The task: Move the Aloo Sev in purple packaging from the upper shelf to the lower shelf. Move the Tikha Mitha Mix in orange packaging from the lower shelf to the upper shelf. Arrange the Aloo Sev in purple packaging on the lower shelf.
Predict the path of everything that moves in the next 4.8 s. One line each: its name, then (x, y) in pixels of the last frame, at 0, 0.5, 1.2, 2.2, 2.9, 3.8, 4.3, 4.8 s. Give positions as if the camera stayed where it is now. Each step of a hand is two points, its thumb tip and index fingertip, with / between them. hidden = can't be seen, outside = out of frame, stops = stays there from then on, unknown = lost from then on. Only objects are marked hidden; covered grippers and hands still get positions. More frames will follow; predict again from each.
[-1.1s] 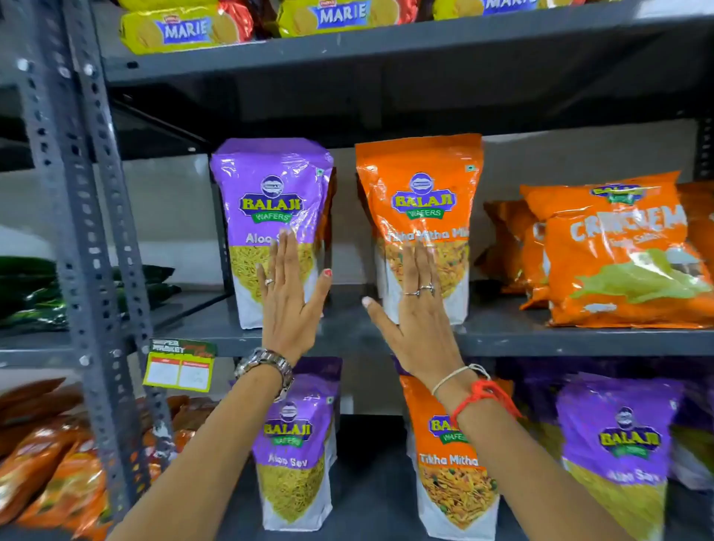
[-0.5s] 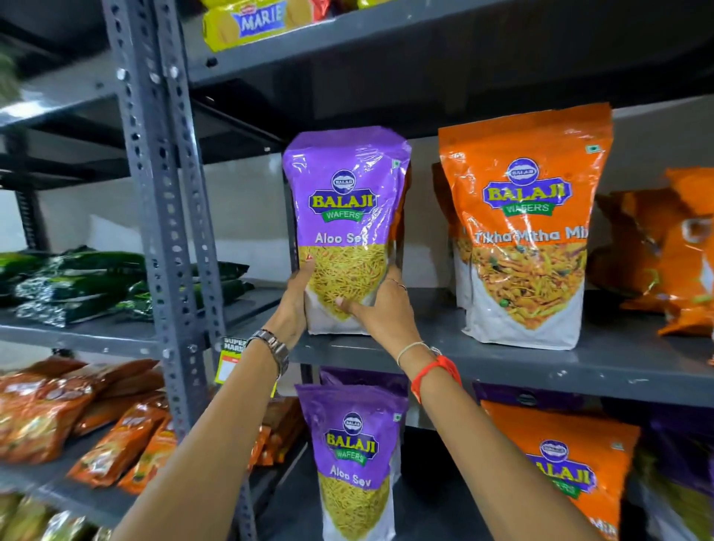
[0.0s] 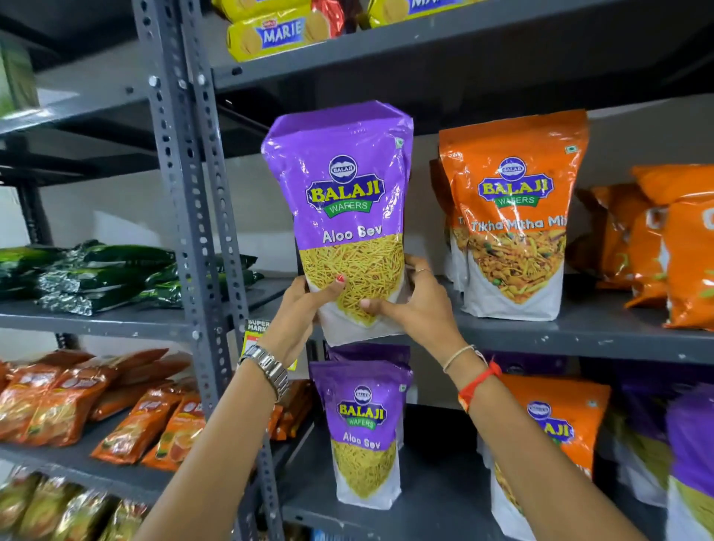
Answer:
purple Aloo Sev pouch: (348, 226) (384, 384) (434, 448) stops
orange Tikha Mitha Mix pouch: (552, 452) (552, 452) (552, 452) (540, 444) (524, 443) (361, 214) (356, 241) (350, 264)
left hand: (345, 285)/(344, 274) (391, 461)/(354, 429) (445, 511)/(404, 494) (536, 499)/(489, 464) (511, 517)/(478, 469) (345, 259)/(330, 248) (343, 280)/(331, 269) (345, 345)/(327, 327)
right hand: (355, 304)/(394, 263) (413, 478)/(430, 417) (453, 530)/(462, 477) (545, 511)/(570, 487) (542, 536)/(568, 497) (369, 267)/(391, 251) (360, 288)/(378, 277) (432, 371)/(435, 362)

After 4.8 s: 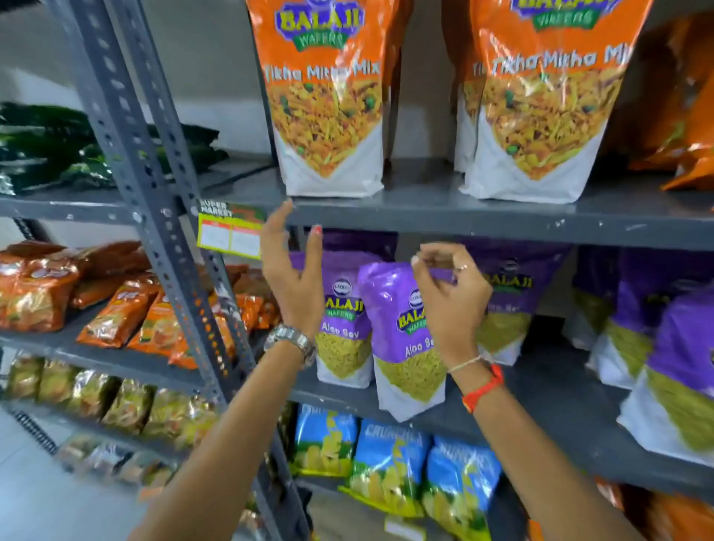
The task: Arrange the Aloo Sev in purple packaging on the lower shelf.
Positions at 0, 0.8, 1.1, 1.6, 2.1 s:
purple Aloo Sev pouch: (406, 338) (416, 335) (455, 326) (516, 342) (515, 339)
left hand: (314, 229)/(292, 207) (394, 368)/(382, 353) (418, 351)/(414, 340) (477, 364)/(472, 356) (475, 359)/(468, 347)
right hand: (417, 261)/(422, 250) (419, 359)/(432, 346) (452, 350)/(469, 344) (510, 369)/(530, 369) (508, 394)/(535, 372)

